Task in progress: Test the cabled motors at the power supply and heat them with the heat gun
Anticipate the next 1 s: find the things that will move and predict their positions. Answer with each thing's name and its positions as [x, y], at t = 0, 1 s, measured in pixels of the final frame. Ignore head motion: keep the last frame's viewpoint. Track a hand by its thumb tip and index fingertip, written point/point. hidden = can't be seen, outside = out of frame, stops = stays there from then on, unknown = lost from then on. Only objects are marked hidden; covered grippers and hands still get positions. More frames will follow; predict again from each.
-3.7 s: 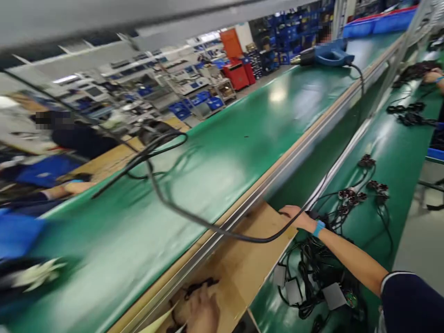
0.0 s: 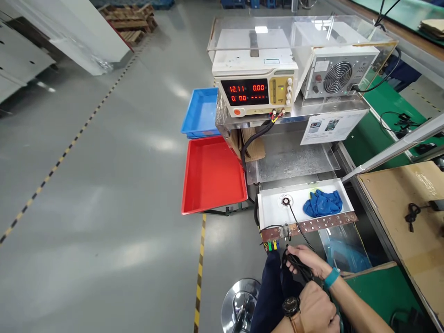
small motor with black cable: [294, 252] [289, 227]
left hand: [335, 322]/[327, 316] [285, 244]/[291, 250]

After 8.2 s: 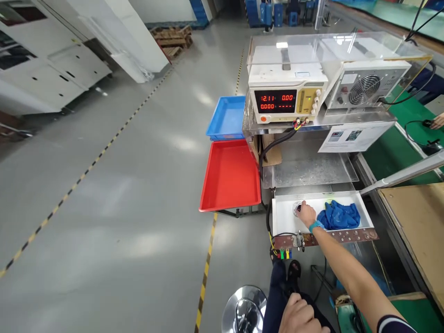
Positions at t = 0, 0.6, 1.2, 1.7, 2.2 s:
small motor with black cable: [325, 268] [320, 251] [318, 246] [309, 245] [302, 246]
left hand: [322, 319]/outside [324, 307]/[317, 308] [311, 291]/[307, 296] [320, 302]/[322, 294] [297, 264]/[299, 267]
right hand: [298, 212]/[302, 208] [299, 254]/[302, 266] [299, 249]/[294, 254] [302, 242]/[309, 255] [300, 212]/[299, 208]

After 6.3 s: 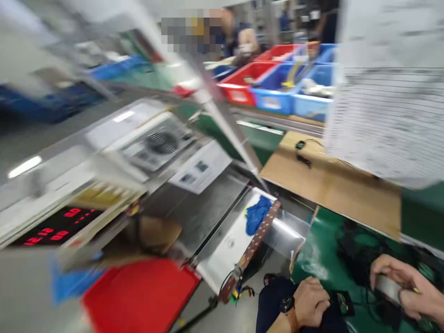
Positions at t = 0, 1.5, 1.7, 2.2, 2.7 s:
small motor with black cable: [385, 289] [254, 264] [256, 262] [249, 260] [251, 267]
left hand: [327, 306]/[322, 309] [285, 304]/[277, 309] [287, 304]/[280, 307] [256, 301]/[261, 294] [248, 276]/[259, 271]
right hand: [399, 293]/[372, 271] [237, 286]/[249, 291] [236, 286]/[248, 289] [236, 286]/[249, 287] [230, 248]/[231, 239]

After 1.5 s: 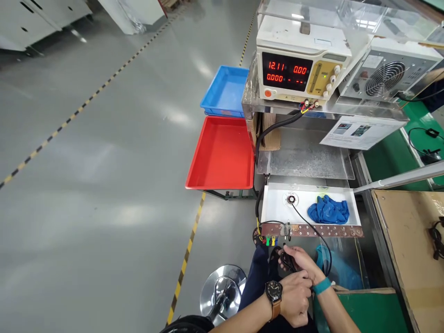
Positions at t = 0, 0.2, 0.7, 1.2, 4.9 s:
small motor with black cable: [305, 248] [305, 247] [303, 240] [290, 238] [408, 245]
left hand: [304, 316]/[298, 309] [301, 313]/[296, 306] [289, 276]/[293, 276] [285, 241]/[290, 248] [441, 298]/[430, 292]
right hand: [285, 244]/[283, 255] [285, 243]/[282, 252] [282, 241]/[282, 251] [289, 203]/[293, 198] outside

